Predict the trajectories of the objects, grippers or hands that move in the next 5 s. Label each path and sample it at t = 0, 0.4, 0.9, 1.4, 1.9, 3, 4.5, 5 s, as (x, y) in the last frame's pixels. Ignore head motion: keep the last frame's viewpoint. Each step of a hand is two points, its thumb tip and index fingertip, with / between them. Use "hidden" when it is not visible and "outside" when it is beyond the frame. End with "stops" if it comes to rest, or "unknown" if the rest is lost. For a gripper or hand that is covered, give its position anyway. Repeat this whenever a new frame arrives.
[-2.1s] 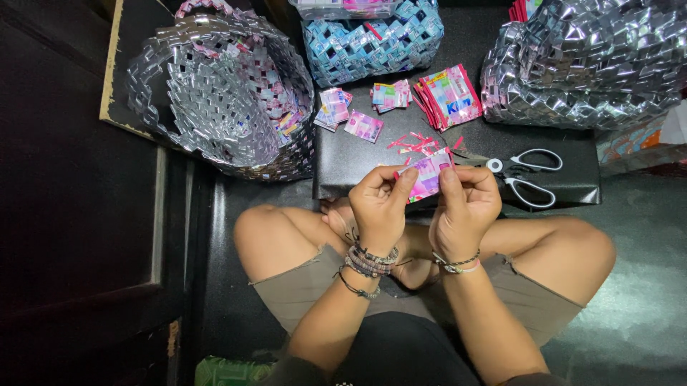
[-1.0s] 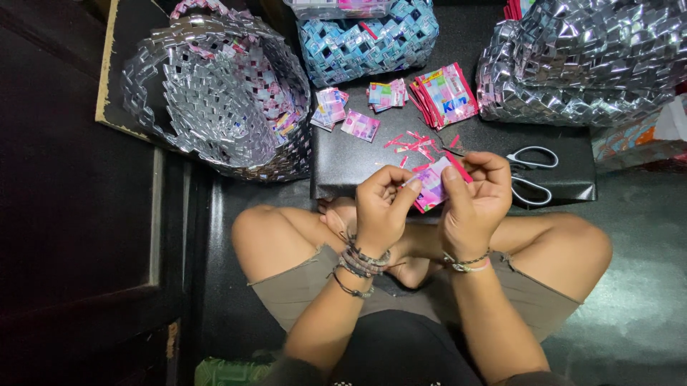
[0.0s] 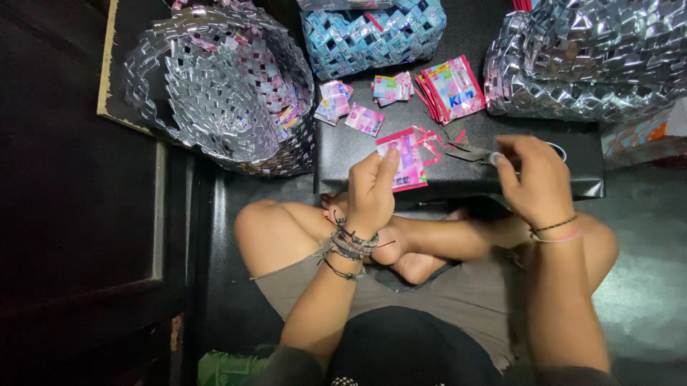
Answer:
black and white scissors: (494, 159) (513, 175) (494, 180) (438, 196) (434, 192) (440, 194) (455, 180) (454, 180)
pink Klin detergent sachet: (404, 160) (398, 149) (391, 144) (388, 145) (389, 146) (401, 133) (418, 133) (415, 132)
left hand: (392, 153)/(380, 185) (388, 144)/(383, 173) (395, 147)/(400, 147) (389, 142)/(387, 168) (393, 147)/(389, 170) (416, 160)/(412, 158) (422, 136)/(420, 151) (413, 137)/(413, 150)
right hand: (499, 159)/(497, 143) (545, 190)/(530, 152) (505, 217)/(508, 181) (441, 237)/(441, 195) (439, 231)/(440, 195) (443, 230)/(443, 201) (449, 217)/(453, 189) (447, 216)/(451, 189)

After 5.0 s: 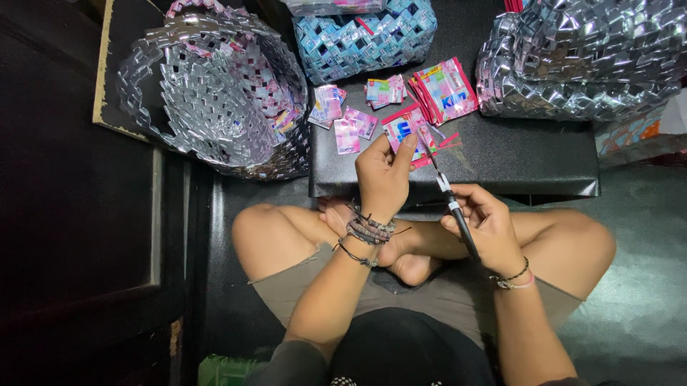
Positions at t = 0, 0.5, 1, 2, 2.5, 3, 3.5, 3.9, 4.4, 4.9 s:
black and white scissors: (444, 184) (446, 181) (447, 185) (449, 182) (451, 180) (451, 178) (451, 174) (495, 163) (500, 151) (500, 151)
pink Klin detergent sachet: (409, 135) (417, 140) (420, 148) (427, 155) (428, 155) (429, 155) (428, 151) (398, 132) (389, 143) (401, 167)
left hand: (406, 140)/(407, 154) (414, 145)/(413, 158) (417, 141)/(417, 148) (424, 138)/(424, 146) (418, 140)/(418, 147) (420, 140)/(421, 145) (419, 134)/(418, 142) (380, 121)/(394, 118) (388, 138)/(382, 159) (405, 155)/(392, 176)
right hand: (443, 218)/(447, 191) (444, 216)/(449, 189) (445, 218)/(450, 191) (445, 213)/(449, 189) (447, 211)/(453, 185) (447, 210)/(454, 184) (443, 206)/(452, 181) (506, 195)/(522, 171) (499, 176)/(511, 154) (417, 166)/(415, 162)

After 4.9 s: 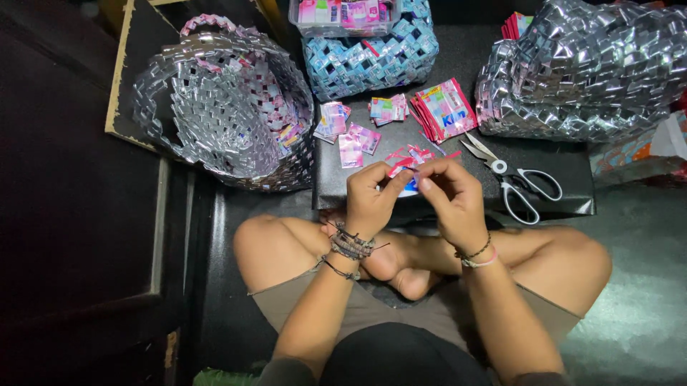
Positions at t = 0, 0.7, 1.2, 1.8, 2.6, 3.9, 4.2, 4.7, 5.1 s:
black and white scissors: (499, 167) (499, 167) (499, 167) (499, 167) (499, 167) (465, 212) (453, 214) stops
pink Klin detergent sachet: (406, 181) (403, 178) (430, 175) (432, 182) (410, 178) (404, 201) (403, 204) (404, 205) (409, 207)
left hand: (410, 170)/(397, 189) (397, 172)/(398, 174) (415, 169)/(421, 166) (419, 173)/(422, 179) (412, 182)/(418, 190) (415, 198)/(386, 213) (416, 201)/(385, 214) (418, 202)/(390, 214) (426, 209)/(405, 219)
right hand: (421, 181)/(419, 177) (414, 170)/(416, 168) (445, 167)/(441, 175) (438, 176)/(436, 185) (411, 196)/(410, 207) (483, 258)/(467, 209) (473, 258)/(458, 214) stops

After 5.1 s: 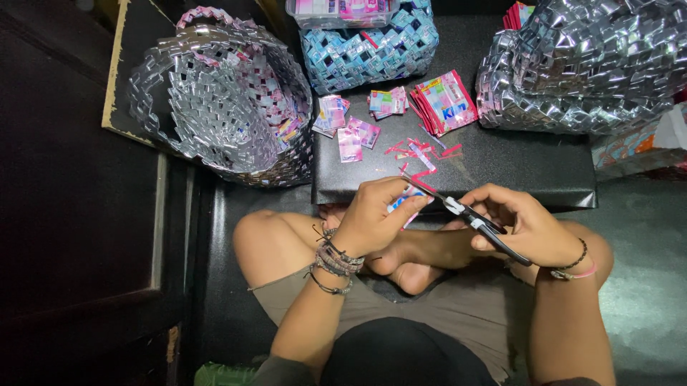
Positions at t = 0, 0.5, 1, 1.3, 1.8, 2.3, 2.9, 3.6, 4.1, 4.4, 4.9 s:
black and white scissors: (455, 207) (476, 177) (491, 171) (522, 174) (522, 174) (522, 174) (492, 172) (454, 196) (441, 200) stops
pink Klin detergent sachet: (408, 199) (404, 190) (395, 167) (420, 182) (417, 180) (410, 168) (397, 171) (388, 183) (393, 192) stops
left hand: (425, 201)/(404, 211) (417, 184)/(394, 202) (395, 171)/(406, 171) (417, 185)/(407, 196) (417, 186)/(414, 185) (412, 172)/(414, 177) (401, 174)/(406, 176) (392, 184)/(389, 193) (398, 192)/(392, 202) stops
right hand: (471, 245)/(460, 211) (481, 213)/(486, 183) (511, 201)/(511, 168) (438, 183)/(435, 168) (424, 174)/(438, 168) (410, 203)/(420, 187) (528, 199)/(525, 171) (469, 236)/(463, 197) (463, 239)/(450, 201) (462, 237)/(451, 200) (463, 236)/(450, 205)

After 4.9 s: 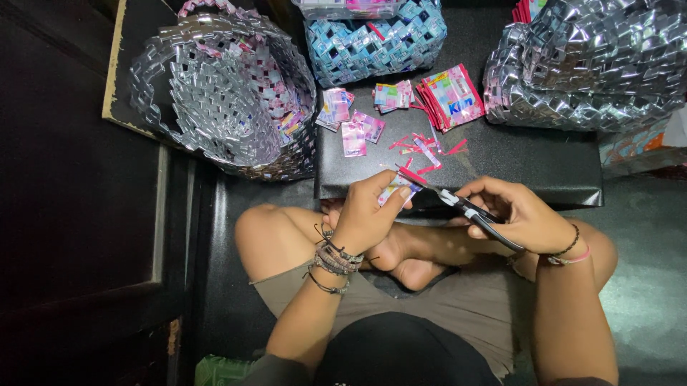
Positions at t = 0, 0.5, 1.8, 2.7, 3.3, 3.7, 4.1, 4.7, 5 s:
black and white scissors: (450, 198) (452, 202) (515, 173) stops
pink Klin detergent sachet: (400, 189) (406, 193) (411, 182) (405, 160) (395, 92) (389, 94) (381, 94) (391, 91) (391, 91)
left hand: (406, 188)/(401, 198) (411, 194)/(403, 205) (416, 187)/(420, 171) (398, 161)/(395, 166) (367, 133)/(366, 141) (368, 132)/(367, 140) (369, 133)/(368, 140) (374, 137)/(370, 143) (377, 138)/(371, 144)
right hand: (468, 234)/(455, 202) (469, 237)/(457, 204) (434, 198)/(432, 173) (419, 160)/(419, 149) (412, 86)/(412, 79) (405, 95)/(404, 87) (390, 110)/(390, 104) (443, 118)/(451, 95) (445, 116)/(451, 100)

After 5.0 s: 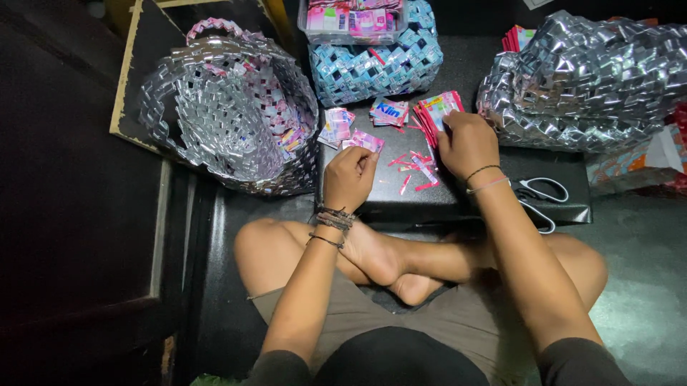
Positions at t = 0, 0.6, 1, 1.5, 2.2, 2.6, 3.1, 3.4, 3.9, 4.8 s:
pink Klin detergent sachet: (442, 109) (442, 109) (442, 109) (442, 109) (442, 109) (442, 109) (442, 109) (442, 109) (435, 107) (305, 163)
left hand: (376, 154)/(370, 160) (337, 144)/(344, 147) (353, 148)/(355, 152) (380, 162)/(376, 163) (383, 165)/(377, 165) (383, 164)/(376, 163) (383, 164)/(377, 163) (385, 166)/(376, 164) (378, 162)/(372, 158) (316, 169)/(324, 165)
right hand: (439, 135)/(445, 119) (438, 130)/(445, 122) (436, 128)/(444, 123) (445, 129)/(449, 125) (444, 129)/(454, 127) (435, 129)/(447, 127) (438, 126)/(444, 122) (446, 125)/(449, 119) (452, 121)/(451, 117) (343, 165)/(360, 142)

